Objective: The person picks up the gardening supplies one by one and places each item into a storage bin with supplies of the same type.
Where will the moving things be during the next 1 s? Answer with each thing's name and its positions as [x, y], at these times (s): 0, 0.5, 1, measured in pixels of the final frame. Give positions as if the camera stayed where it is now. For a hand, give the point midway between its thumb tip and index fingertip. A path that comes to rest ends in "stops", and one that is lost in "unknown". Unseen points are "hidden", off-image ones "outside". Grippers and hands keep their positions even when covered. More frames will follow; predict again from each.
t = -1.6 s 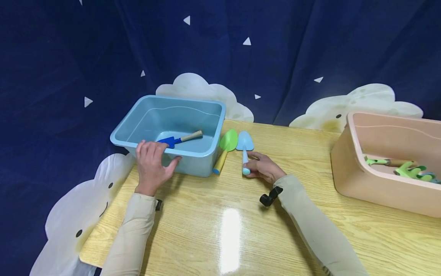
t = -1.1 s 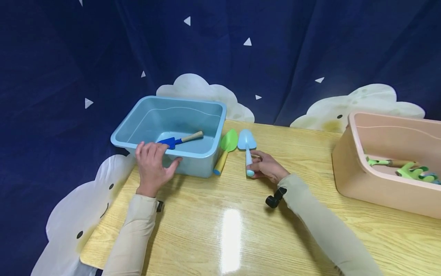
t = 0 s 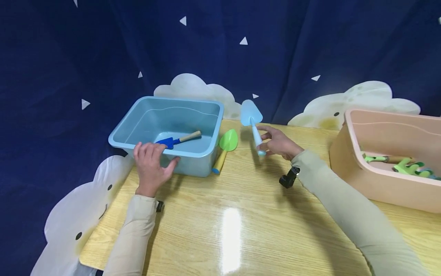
light blue toy shovel: [254, 126] [247, 112] [242, 102]
right hand: [258, 138] [255, 126] [253, 116]

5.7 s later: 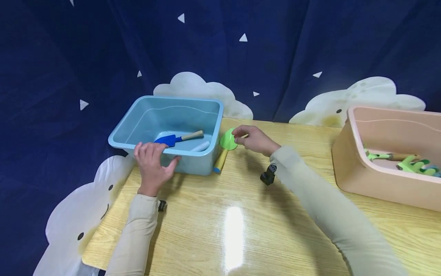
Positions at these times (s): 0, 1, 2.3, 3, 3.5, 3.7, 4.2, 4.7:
green shovel with yellow handle: [225, 150] [225, 150] [225, 147] [226, 148] [225, 148] [226, 148] [235, 144] [246, 137]
right hand: [235, 137] [229, 156] [224, 156] [224, 155] [225, 155] [226, 156] [237, 152] [251, 148]

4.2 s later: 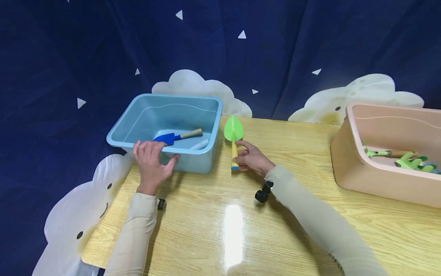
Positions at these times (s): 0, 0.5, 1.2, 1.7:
green shovel with yellow handle: [234, 143] [245, 135] [248, 116] [244, 108]
right hand: [236, 150] [250, 146] [257, 132] [255, 124]

